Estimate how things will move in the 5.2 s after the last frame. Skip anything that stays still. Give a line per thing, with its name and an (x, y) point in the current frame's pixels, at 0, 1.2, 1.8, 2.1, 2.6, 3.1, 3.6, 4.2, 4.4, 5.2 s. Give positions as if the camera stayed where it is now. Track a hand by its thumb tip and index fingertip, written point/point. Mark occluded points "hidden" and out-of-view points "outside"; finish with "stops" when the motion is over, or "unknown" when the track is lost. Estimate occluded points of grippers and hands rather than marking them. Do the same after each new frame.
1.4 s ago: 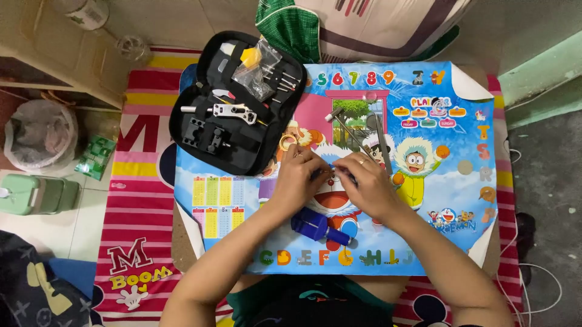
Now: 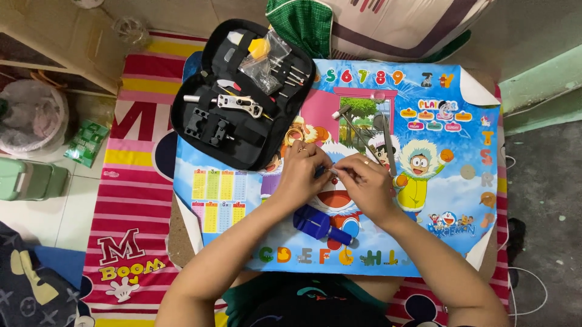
small watchmaker's hammer: (357, 133) (357, 133) (357, 133) (357, 133) (357, 133) (357, 133) (357, 133) (357, 134) (356, 135) (361, 149)
right hand: (339, 168)/(334, 168) (341, 169)/(337, 170) (337, 172)/(333, 174) (343, 172)/(336, 175) (342, 172)/(335, 177) (345, 171)/(339, 171) (346, 182)/(348, 182) (388, 152)/(393, 146) (382, 151)/(384, 148) (385, 162)/(376, 155)

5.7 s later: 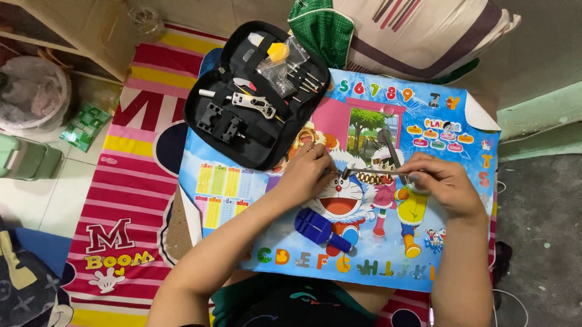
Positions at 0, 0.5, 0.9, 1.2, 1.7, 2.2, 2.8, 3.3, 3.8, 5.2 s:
small watchmaker's hammer: (379, 173) (375, 173) (374, 174) (372, 170) (372, 140) (353, 146) stops
short gold watch band piece: (334, 172) (331, 171) (332, 171) (330, 170) (336, 165) (341, 176) (345, 177) (342, 178) (343, 179) (331, 155)
left hand: (333, 175)/(331, 170) (332, 174)/(331, 170) (331, 175)/(331, 170) (331, 174)/(329, 170) (338, 170)/(341, 165) (343, 180)/(346, 169) (346, 185)/(347, 180) (341, 184)/(342, 185) (339, 184)/(342, 187) (326, 161)/(331, 158)
right hand: (411, 178)/(401, 171) (402, 175)/(392, 173) (400, 176)/(390, 174) (401, 175)/(392, 171) (395, 156)/(389, 150) (367, 163)/(366, 162) (359, 181)/(352, 183) (357, 183)/(353, 187) (358, 182)/(353, 188) (381, 164)/(373, 164)

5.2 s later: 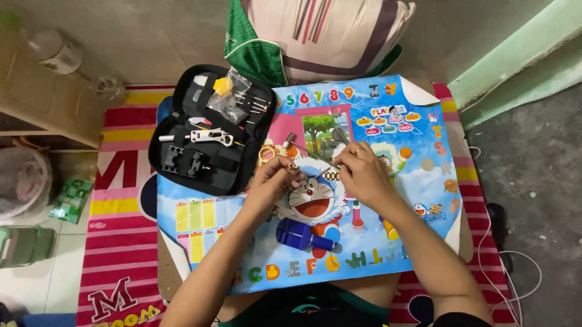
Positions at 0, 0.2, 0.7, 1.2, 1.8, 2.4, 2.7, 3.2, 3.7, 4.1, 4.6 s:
short gold watch band piece: (294, 168) (294, 172) (297, 173) (304, 178) (310, 178) (311, 181) (310, 182) (309, 183) (307, 181) (302, 186) (302, 186)
left hand: (290, 174)/(294, 171) (293, 175)/(297, 169) (296, 170)/(301, 166) (304, 177)/(306, 172) (305, 182)/(307, 174) (308, 186)/(309, 179) (306, 185)/(308, 179) (307, 187)/(308, 181) stops
right hand: (345, 164)/(338, 166) (338, 175)/(336, 174) (330, 181)/(329, 178) (322, 185)/(319, 185) (316, 178)/(316, 179) (317, 177)/(315, 177) (314, 178)/(311, 175) (315, 180)/(310, 177) (315, 176)/(310, 174) (329, 160)/(325, 156) (347, 144)/(342, 147)

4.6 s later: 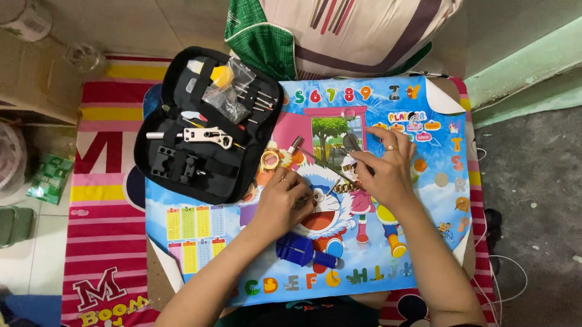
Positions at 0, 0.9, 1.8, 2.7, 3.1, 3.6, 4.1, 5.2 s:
short gold watch band piece: (306, 199) (310, 199) (317, 202) (312, 197) (312, 198) (311, 198) stops
thin metal pin punch: (334, 185) (334, 185) hidden (326, 189) (329, 189) (332, 193) (333, 194) (333, 199)
right hand: (360, 154)/(353, 157) (357, 158)/(363, 161) (329, 197)/(321, 197) (327, 194)/(317, 196) (327, 195)/(319, 196) (324, 197)/(317, 198) (330, 194)/(318, 201) (324, 200)/(317, 204)

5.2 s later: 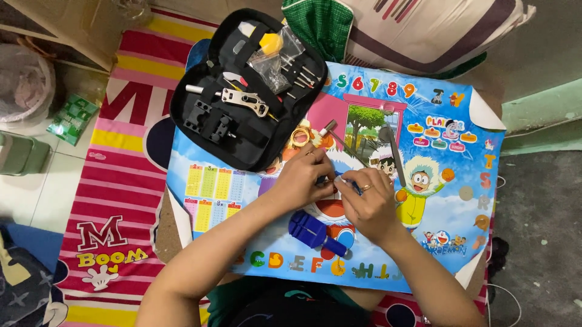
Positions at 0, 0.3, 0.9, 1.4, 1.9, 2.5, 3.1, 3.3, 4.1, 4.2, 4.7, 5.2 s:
short gold watch band piece: (326, 182) (327, 181) (322, 181) (323, 180) (324, 174) (332, 174) (333, 174) (334, 175) (332, 170) stops
left hand: (334, 184)/(330, 180) (331, 184)/(329, 179) (325, 185)/(324, 179) (328, 185)/(326, 180) (327, 179)/(325, 174) (331, 174)/(331, 173) (331, 176)/(330, 177) (332, 176)/(330, 176) (331, 173)/(327, 173) stops
right hand: (345, 181)/(336, 185) (343, 182)/(336, 185) (335, 184)/(333, 187) (384, 159)/(382, 159) (359, 163)/(360, 162) (345, 182)/(339, 175) (338, 180)/(336, 175) (338, 181)/(335, 176) (338, 178)/(334, 172) stops

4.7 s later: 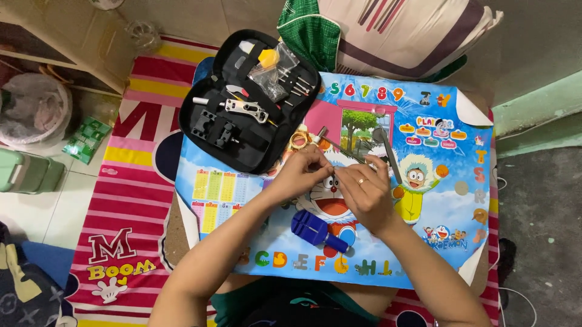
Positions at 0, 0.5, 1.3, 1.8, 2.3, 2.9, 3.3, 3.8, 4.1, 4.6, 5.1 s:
small watchmaker's hammer: (343, 148) (343, 148) (343, 148) (343, 148) (346, 149) (350, 169) (349, 175) (381, 176) (364, 189) stops
right hand: (337, 175)/(333, 169) (337, 173)/(333, 169) (340, 174)/(335, 168) (336, 173)/(336, 168) (360, 159)/(355, 146) (350, 176)/(345, 172) (347, 177)/(342, 176) (380, 177)/(374, 172) (368, 191)/(367, 186) stops

